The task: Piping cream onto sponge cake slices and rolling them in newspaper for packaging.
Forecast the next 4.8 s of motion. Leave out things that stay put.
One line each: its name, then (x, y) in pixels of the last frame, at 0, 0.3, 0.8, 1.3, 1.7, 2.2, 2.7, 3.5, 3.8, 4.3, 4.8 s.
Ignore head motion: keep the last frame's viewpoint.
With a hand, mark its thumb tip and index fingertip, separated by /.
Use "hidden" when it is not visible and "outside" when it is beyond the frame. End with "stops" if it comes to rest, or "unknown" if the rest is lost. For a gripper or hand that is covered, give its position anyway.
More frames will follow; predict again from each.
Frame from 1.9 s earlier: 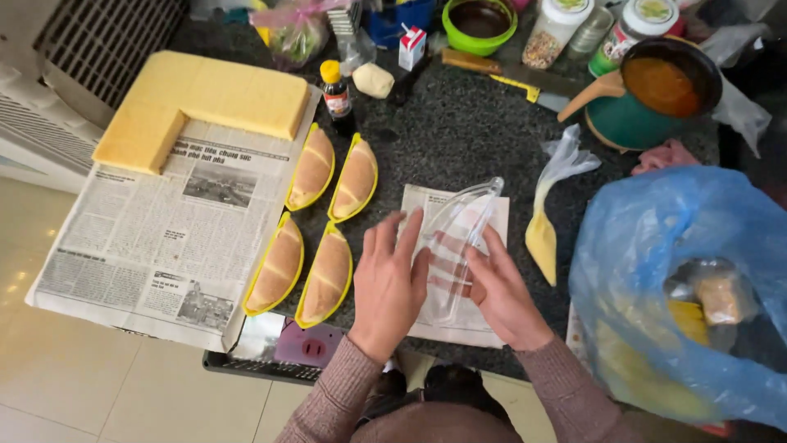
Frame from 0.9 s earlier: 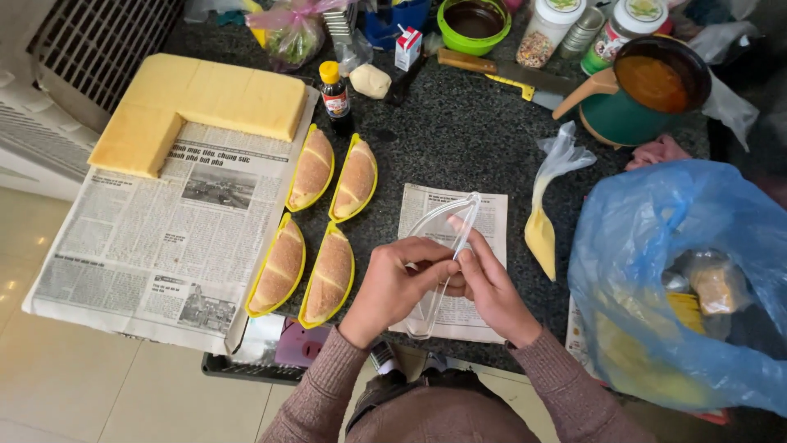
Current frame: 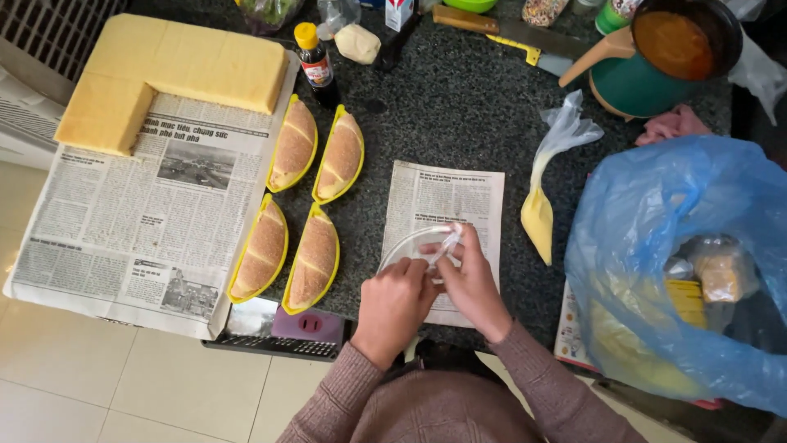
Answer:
cake wedge in yellow tray: (312, 260) (312, 260) (312, 260) (312, 260) (312, 260) (312, 260) (377, 236) (416, 278) (421, 276) (478, 200) (485, 202)
clear plastic wedge lid: (416, 252) (437, 252) (310, 244) (304, 258) (313, 246) (317, 245) (374, 236) (414, 278) (420, 276) (477, 200) (485, 202)
clear plastic wedge lid: (424, 251) (445, 251) (475, 257) hidden hidden hidden hidden hidden hidden hidden hidden
left hand: (426, 278)/(425, 272) (435, 271)/(434, 275) (347, 275)/(290, 230) (320, 293)/(292, 244) (333, 275)/(313, 229) (338, 275)/(315, 227) (386, 283)/(363, 226) (394, 214)/(399, 221) (390, 201)/(400, 219) (400, 243)/(407, 256) (421, 259)/(427, 271)
right hand: (440, 260)/(442, 227) (446, 258)/(449, 233) (473, 244)/(483, 232) (482, 230)/(500, 209) (451, 231)/(456, 209) (446, 229)/(448, 208) (374, 258)/(375, 220) (409, 303)/(412, 228) (415, 303)/(418, 225) (477, 204)/(470, 173) (501, 195)/(481, 174)

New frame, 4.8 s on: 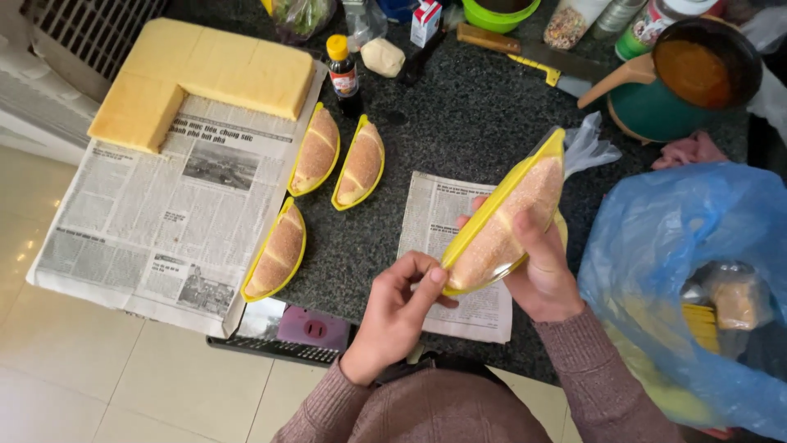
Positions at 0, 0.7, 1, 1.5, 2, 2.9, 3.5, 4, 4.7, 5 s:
cake wedge in yellow tray: (507, 218) (445, 245) (487, 160) (521, 113) (529, 105) stops
cake wedge in yellow tray: (359, 164) (359, 164) (359, 164) (359, 164) (361, 158) (361, 228) (345, 258) (345, 258) (354, 247) (373, 243)
clear plastic wedge lid: (507, 218) (445, 246) (487, 160) (521, 113) (529, 105) stops
clear plastic wedge lid: hidden hidden hidden hidden hidden hidden (401, 296) (343, 251) (357, 246) (377, 242)
left hand: (440, 270)/(445, 282) (406, 163)/(412, 180) (407, 165)/(419, 173) (373, 201)/(380, 205) (366, 181)/(348, 164) (371, 259)/(340, 200) (413, 321)/(389, 255) (367, 290)/(334, 243) (367, 282)/(349, 232) (387, 284)/(365, 234)
right hand: (522, 213)/(501, 191) (438, 250)/(438, 199) (480, 142)/(487, 136) (518, 91)/(534, 104) (532, 96)/(575, 78) (474, 274)/(481, 292) (395, 264)/(386, 269) (423, 260)/(417, 246) (410, 260)/(404, 255) (372, 247)/(387, 238)

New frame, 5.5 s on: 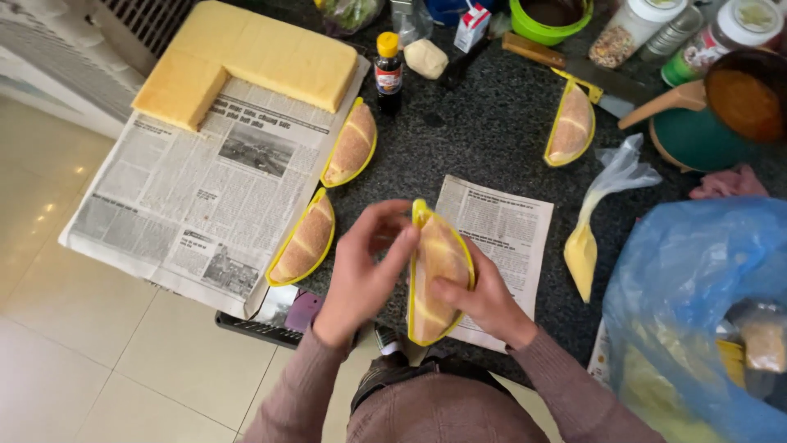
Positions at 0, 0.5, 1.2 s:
cake wedge in yellow tray: (438, 276) (454, 287) (540, 200)
clear plastic wedge lid: (438, 276) (452, 286) (534, 199)
left hand: (419, 235)/(409, 209) (429, 211)/(431, 225) (470, 260)/(473, 271)
right hand: (429, 284)/(432, 244) (445, 306)/(444, 246) (552, 191)/(526, 175)

